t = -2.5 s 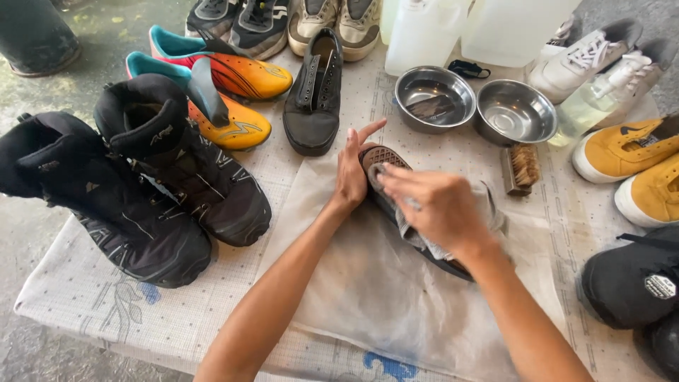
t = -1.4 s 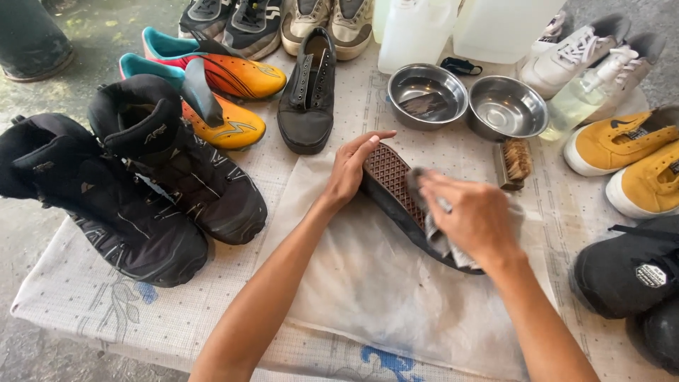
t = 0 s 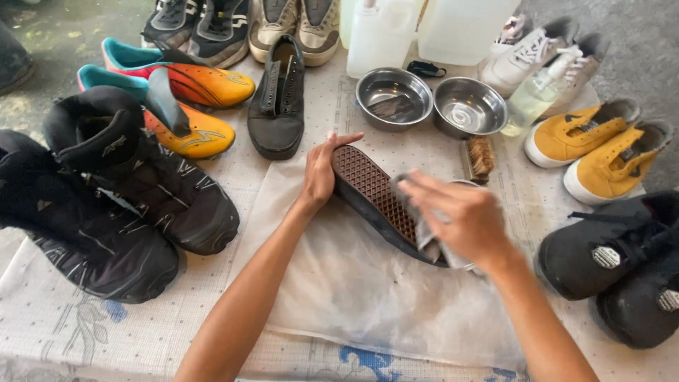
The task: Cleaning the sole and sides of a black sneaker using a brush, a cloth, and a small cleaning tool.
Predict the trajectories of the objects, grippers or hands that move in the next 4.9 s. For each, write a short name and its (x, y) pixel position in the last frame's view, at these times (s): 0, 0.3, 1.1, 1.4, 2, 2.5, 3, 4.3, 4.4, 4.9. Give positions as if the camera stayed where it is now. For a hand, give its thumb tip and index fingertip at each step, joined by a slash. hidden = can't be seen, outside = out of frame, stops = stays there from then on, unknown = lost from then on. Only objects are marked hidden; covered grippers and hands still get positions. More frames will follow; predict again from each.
grey cloth: (451, 225) (477, 228) (474, 228) (478, 233) (454, 234) (496, 240) (472, 217) (501, 248) (503, 245) (511, 253)
right hand: (411, 207)/(398, 200) (446, 220)/(436, 212) (421, 223)/(414, 215) (440, 202)/(430, 195) (429, 214)/(421, 206) (465, 270)/(449, 262) (407, 191)/(391, 186) (458, 261)/(442, 259) (466, 249)/(454, 245) (484, 237)/(466, 233)

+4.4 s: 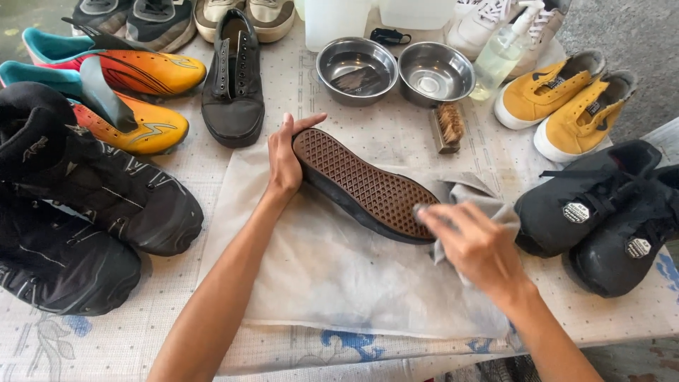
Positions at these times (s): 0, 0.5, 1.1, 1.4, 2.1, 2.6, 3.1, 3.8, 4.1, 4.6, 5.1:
grey cloth: (475, 212) (484, 219) (468, 205) (484, 216) (462, 201) (456, 198) (454, 203) (468, 211) (483, 213) (448, 202) (497, 217)
right hand: (440, 219)/(427, 217) (457, 206)/(439, 203) (412, 185)/(405, 187) (446, 196)/(437, 197) (394, 212)/(382, 214) (384, 215)/(378, 218) (415, 204)/(404, 196) (427, 247)/(413, 239) (457, 250)/(441, 244) (421, 175)/(403, 169) (458, 227)/(448, 221)

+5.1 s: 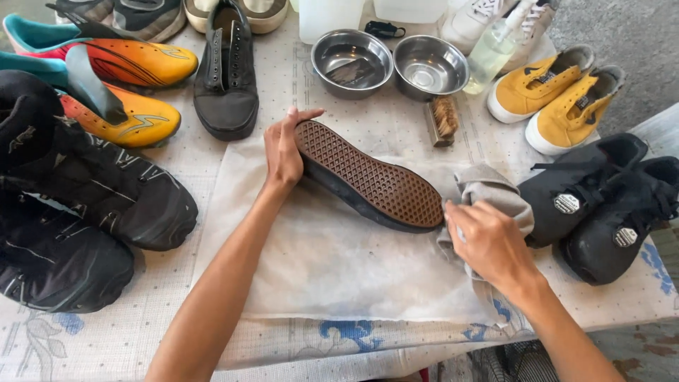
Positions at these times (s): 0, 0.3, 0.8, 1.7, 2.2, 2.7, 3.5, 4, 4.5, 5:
black sneaker with brown waffle sole: (367, 179) (366, 182) (366, 182) (368, 180) (354, 185) (379, 187) (350, 158) (345, 198) (348, 196) (354, 201)
grey cloth: (489, 209) (493, 220) (478, 225) (499, 206) (491, 196) stops
left hand: (287, 112)/(321, 109) (289, 111)/(323, 110) (286, 111)/(322, 111) (297, 108)/(321, 88) (302, 102)/(333, 85) (303, 157)/(327, 136) (303, 212)/(321, 133) (305, 246)/(326, 155) (303, 270)/(331, 166) (277, 194)/(306, 174)
right hand: (452, 219)/(442, 213) (464, 229)/(452, 222) (439, 238)/(432, 235) (489, 155)/(494, 134) (368, 260)/(383, 152) (374, 223)/(384, 163) (352, 212)/(355, 154) (376, 206)/(391, 179) (367, 202)/(387, 186) (382, 167)/(392, 185)

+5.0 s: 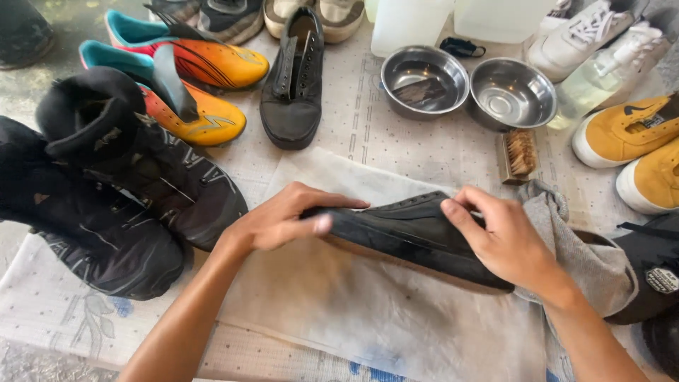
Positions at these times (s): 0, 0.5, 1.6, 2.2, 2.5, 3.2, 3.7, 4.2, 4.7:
black sneaker with brown waffle sole: (412, 240) (405, 246) (411, 207) (409, 251) (413, 203) (420, 204) (420, 198) (409, 206) (409, 222)
left hand: (336, 226)/(365, 202) (309, 184)/(357, 186) (319, 197)/(331, 160) (306, 194)/(323, 158) (349, 213)/(344, 150) (313, 212)/(361, 177) (316, 185)/(352, 152) (347, 181)/(346, 170) (342, 189)/(324, 206)
right hand: (447, 205)/(454, 224) (453, 233)/(444, 239) (452, 256)/(478, 261) (489, 290)/(437, 237) (451, 294)/(433, 220) (431, 253)/(467, 238) (477, 225)/(518, 198) (456, 226)/(488, 218) (464, 247)/(485, 217)

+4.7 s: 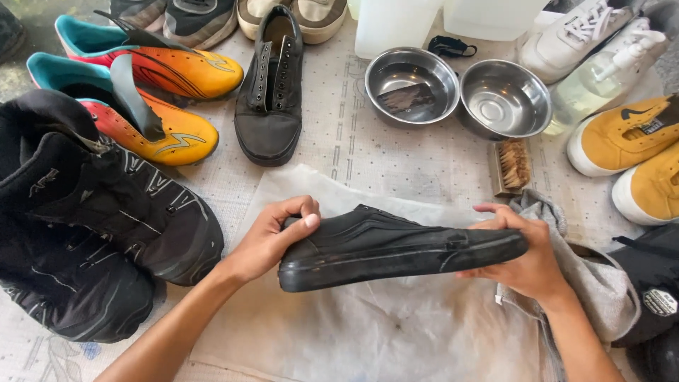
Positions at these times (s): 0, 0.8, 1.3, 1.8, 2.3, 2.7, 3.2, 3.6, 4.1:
black sneaker with brown waffle sole: (395, 249) (391, 265) (390, 266) (390, 269) (390, 268) (392, 260) (384, 252) (384, 246) (383, 246)
small black scrub pad with white underside: (407, 99) (407, 99) (404, 99) (414, 77) (406, 87) (418, 57) (410, 58) (429, 51) (417, 59)
left hand: (321, 218)/(303, 236) (337, 261)/(353, 243) (337, 260)/(353, 243) (336, 261)/(354, 242) (336, 267)/(353, 245) (337, 256)/(351, 237) (327, 246)/(336, 229) (325, 241)/(334, 224) (324, 241)/(335, 225)
right hand: (454, 271)/(476, 239) (478, 136)/(469, 119) (412, 118)/(399, 85) (422, 98)/(414, 71) (413, 103)/(406, 75) (421, 84)/(425, 40) (413, 80)/(424, 39) (426, 78)/(444, 34) (418, 84)/(428, 42)

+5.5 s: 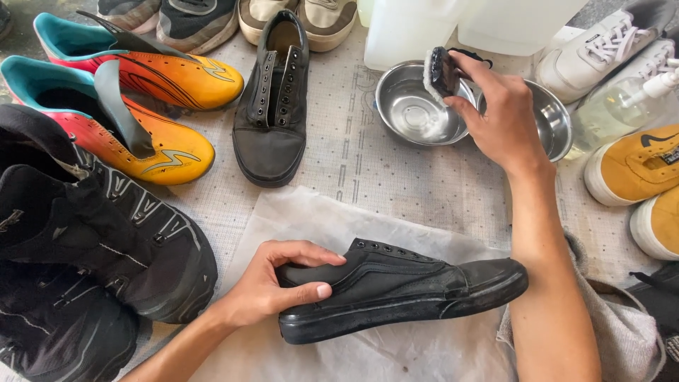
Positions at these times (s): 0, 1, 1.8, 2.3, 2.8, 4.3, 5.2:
small black scrub pad with white underside: (440, 75) (438, 78) (463, 46) (437, 64) (425, 74) (426, 98) (508, 64)
right hand: (440, 99)/(452, 54) (439, 98)/(448, 49) (470, 74)/(466, 31) (445, 87)/(438, 48) (439, 91)/(425, 60) (441, 103)/(432, 72) (510, 84)/(514, 42)

